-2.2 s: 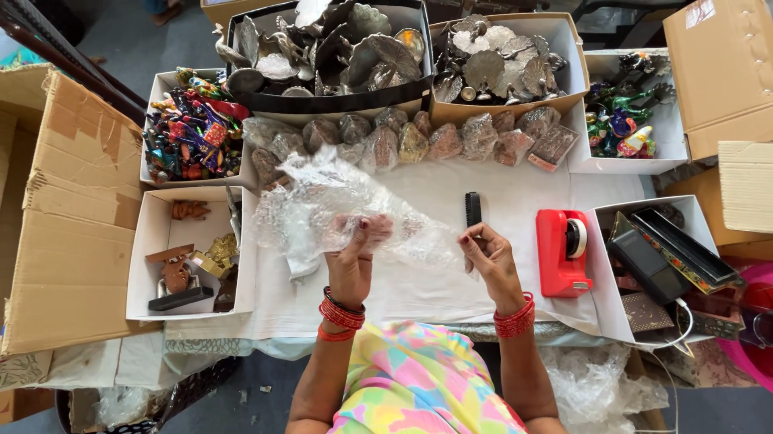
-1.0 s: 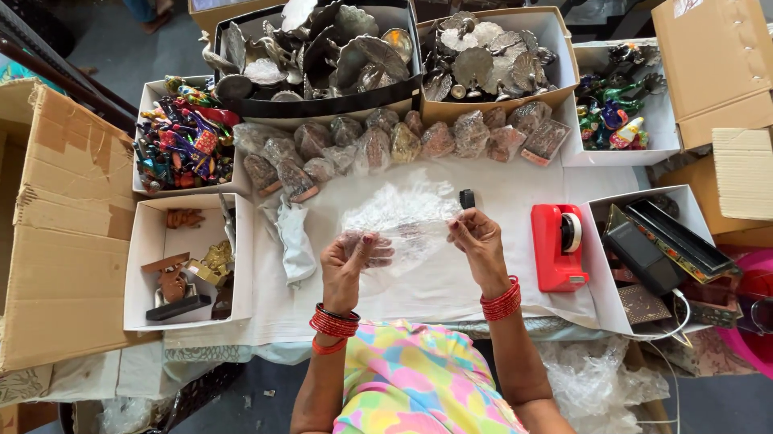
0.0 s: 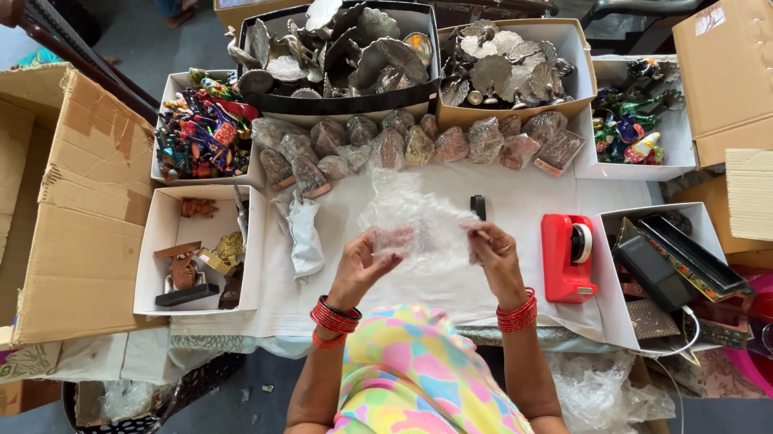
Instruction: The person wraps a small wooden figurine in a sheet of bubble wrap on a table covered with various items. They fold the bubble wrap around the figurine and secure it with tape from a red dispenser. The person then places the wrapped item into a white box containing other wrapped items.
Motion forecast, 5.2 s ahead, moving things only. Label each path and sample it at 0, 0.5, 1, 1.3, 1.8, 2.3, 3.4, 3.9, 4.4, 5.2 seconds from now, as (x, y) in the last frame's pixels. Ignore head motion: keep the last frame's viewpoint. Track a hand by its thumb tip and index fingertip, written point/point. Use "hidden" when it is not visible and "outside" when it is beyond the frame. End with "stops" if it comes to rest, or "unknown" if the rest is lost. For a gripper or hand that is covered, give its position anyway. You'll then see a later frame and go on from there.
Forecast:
clear bubble wrap sheet: (417, 223) (413, 236) (414, 238) (405, 232) (397, 223) (369, 223) (389, 225) (359, 236) (364, 245) (389, 238)
left hand: (396, 252)/(400, 234) (388, 236)/(395, 232) (384, 241)/(395, 233) (331, 247)/(366, 255) (396, 270)/(399, 247) (413, 279)/(415, 243) (380, 253)/(384, 249) (378, 250)/(388, 240) (383, 249)/(383, 241) (371, 256)/(392, 233)
right hand: (475, 234)/(470, 226) (469, 242)/(463, 237) (474, 239)/(468, 234) (471, 237)/(473, 234) (454, 249)/(459, 248) (467, 240)/(467, 232) (454, 244)/(468, 239) (451, 248)/(447, 244) (460, 243)/(468, 233) (437, 268)/(435, 265)

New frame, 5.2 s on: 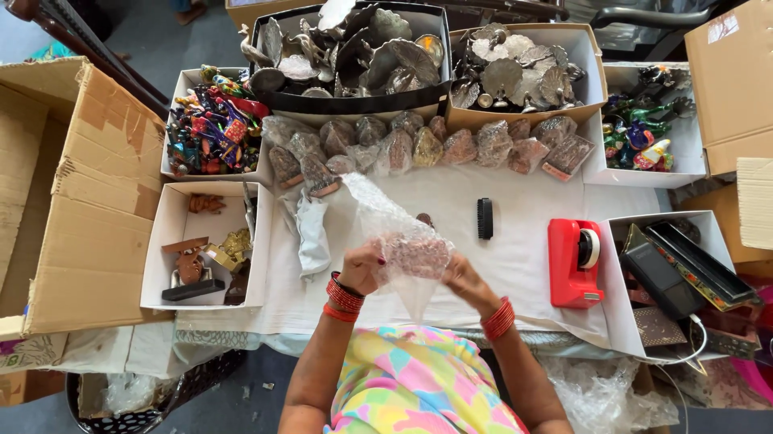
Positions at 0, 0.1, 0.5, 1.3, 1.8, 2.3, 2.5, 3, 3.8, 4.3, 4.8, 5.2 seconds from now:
clear bubble wrap sheet: (396, 241) (399, 243) (394, 242) (424, 232) (422, 225) (421, 216) (420, 219) (425, 226) (447, 225) (409, 215) (424, 232) (418, 227)
left hand: (378, 259)/(399, 237) (381, 259)/(402, 239) (375, 262)/(392, 238) (401, 256)/(403, 252) (403, 257)/(396, 250) (405, 272)/(404, 259) (408, 281)/(408, 272) (403, 292)/(403, 273) (395, 255)/(409, 251) (425, 244)/(418, 223) (417, 228)/(422, 222) (418, 232)/(420, 232)
right hand: (444, 272)/(441, 270) (463, 247)/(433, 247) (466, 224)/(442, 239) (491, 229)/(486, 225) (488, 228)/(484, 225) (462, 231)/(470, 228) (468, 223)/(475, 214) (482, 223)/(477, 215) (507, 221)/(500, 218) (482, 235)/(473, 227) (487, 235)/(481, 226) (498, 233)/(492, 224)

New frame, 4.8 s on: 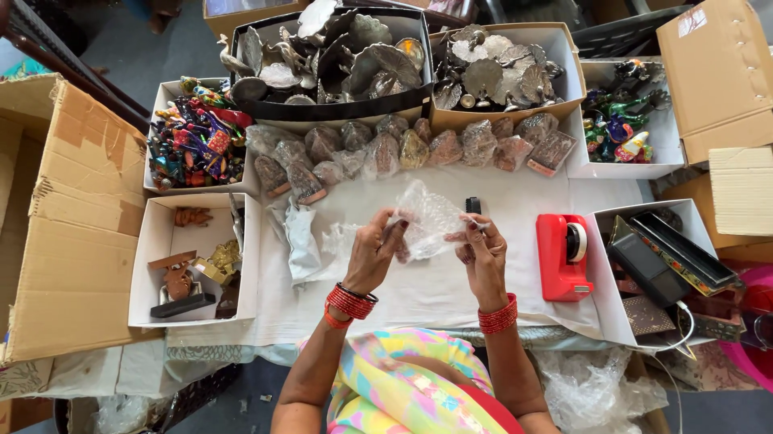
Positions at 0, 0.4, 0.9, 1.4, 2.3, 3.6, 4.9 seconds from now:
clear bubble wrap sheet: (411, 227) (405, 222) (394, 233) (391, 233) (396, 225) (390, 237) (349, 235)
left hand: (404, 223)/(408, 217) (405, 227)/(407, 227) (413, 236)/(407, 229) (422, 218)/(421, 218) (412, 225)/(409, 222) (380, 203)/(378, 207) (385, 257)/(381, 238)
right hand: (473, 226)/(467, 218) (484, 224)/(478, 215) (460, 236)/(463, 217) (454, 234)/(456, 230) (460, 234)/(461, 229) (414, 280)/(421, 285) (426, 249)/(435, 245)

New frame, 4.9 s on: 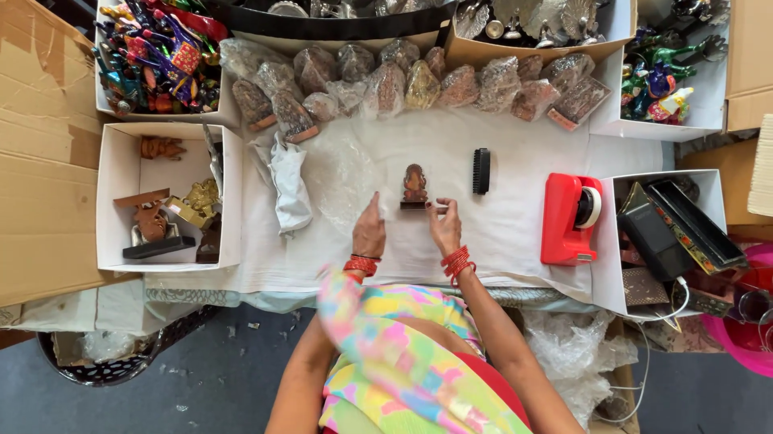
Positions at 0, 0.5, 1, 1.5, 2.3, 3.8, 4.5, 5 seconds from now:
clear bubble wrap sheet: (341, 187) (392, 188) (413, 191) (415, 192) (421, 208) (424, 203) (425, 195) (424, 189)
small brown wooden figurine: (414, 188) (441, 195) (437, 190) (422, 208) (423, 217) stops
left hand: (380, 213)/(377, 192) (415, 217)/(418, 196) (449, 265)/(448, 233) (436, 263)/(439, 245) (405, 240)/(383, 218) (392, 257)/(389, 231) (401, 248)/(404, 233) (400, 251)/(410, 239)
right hand: (425, 207)/(435, 202) (459, 207)/(462, 208) (461, 206)/(460, 203) (440, 222)/(439, 220) (440, 231)/(439, 232) (426, 261)/(439, 245) (440, 247)/(443, 238) (429, 256)/(422, 242)

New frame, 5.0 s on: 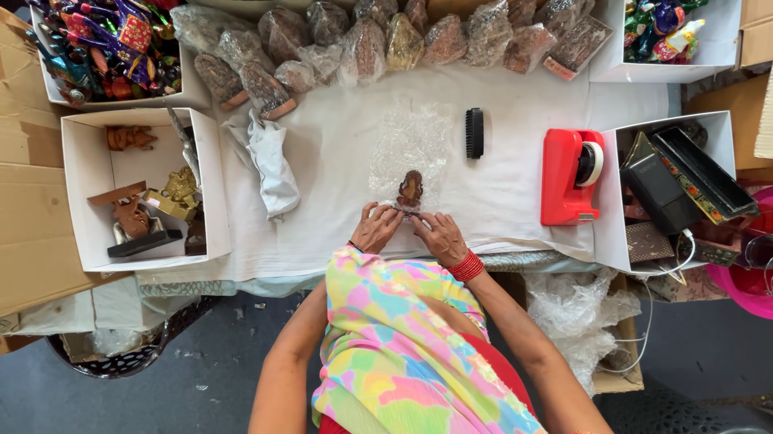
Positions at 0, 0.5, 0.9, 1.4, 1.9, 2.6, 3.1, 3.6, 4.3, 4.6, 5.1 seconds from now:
clear bubble wrap sheet: (411, 159) (402, 159) (403, 154) (403, 155) (404, 161) (409, 197) (405, 194) stops
left hand: (390, 226)/(400, 213) (392, 220)/(400, 215) (395, 225)/(404, 213) (401, 227)/(406, 213) (384, 160)/(361, 135) (389, 209)/(386, 197) (390, 229)/(391, 214) (395, 229)/(401, 221) (398, 239)/(403, 220) (392, 230)/(401, 217) (399, 224)/(402, 221)
right hand: (420, 230)/(412, 216) (431, 219)/(415, 211) (428, 225)/(414, 209) (427, 222)/(415, 213) (420, 159)/(440, 133) (430, 203)/(432, 194) (431, 223)/(431, 210) (429, 223)/(417, 217) (422, 228)/(415, 217) (421, 220)/(419, 212) (419, 224)/(415, 218)

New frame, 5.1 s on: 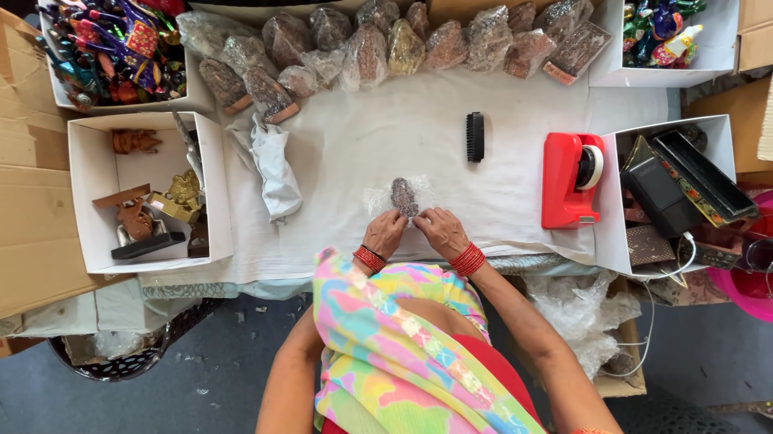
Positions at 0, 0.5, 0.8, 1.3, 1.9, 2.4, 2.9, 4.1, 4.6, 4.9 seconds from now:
left hand: (400, 226)/(403, 223) (394, 235)/(402, 222) (397, 232)/(403, 222) (393, 232)/(402, 220) (393, 228)/(401, 217) (385, 194)/(375, 182) (375, 175)/(366, 181) (410, 217)/(419, 200) (411, 231)/(412, 207) (397, 236)/(395, 213)

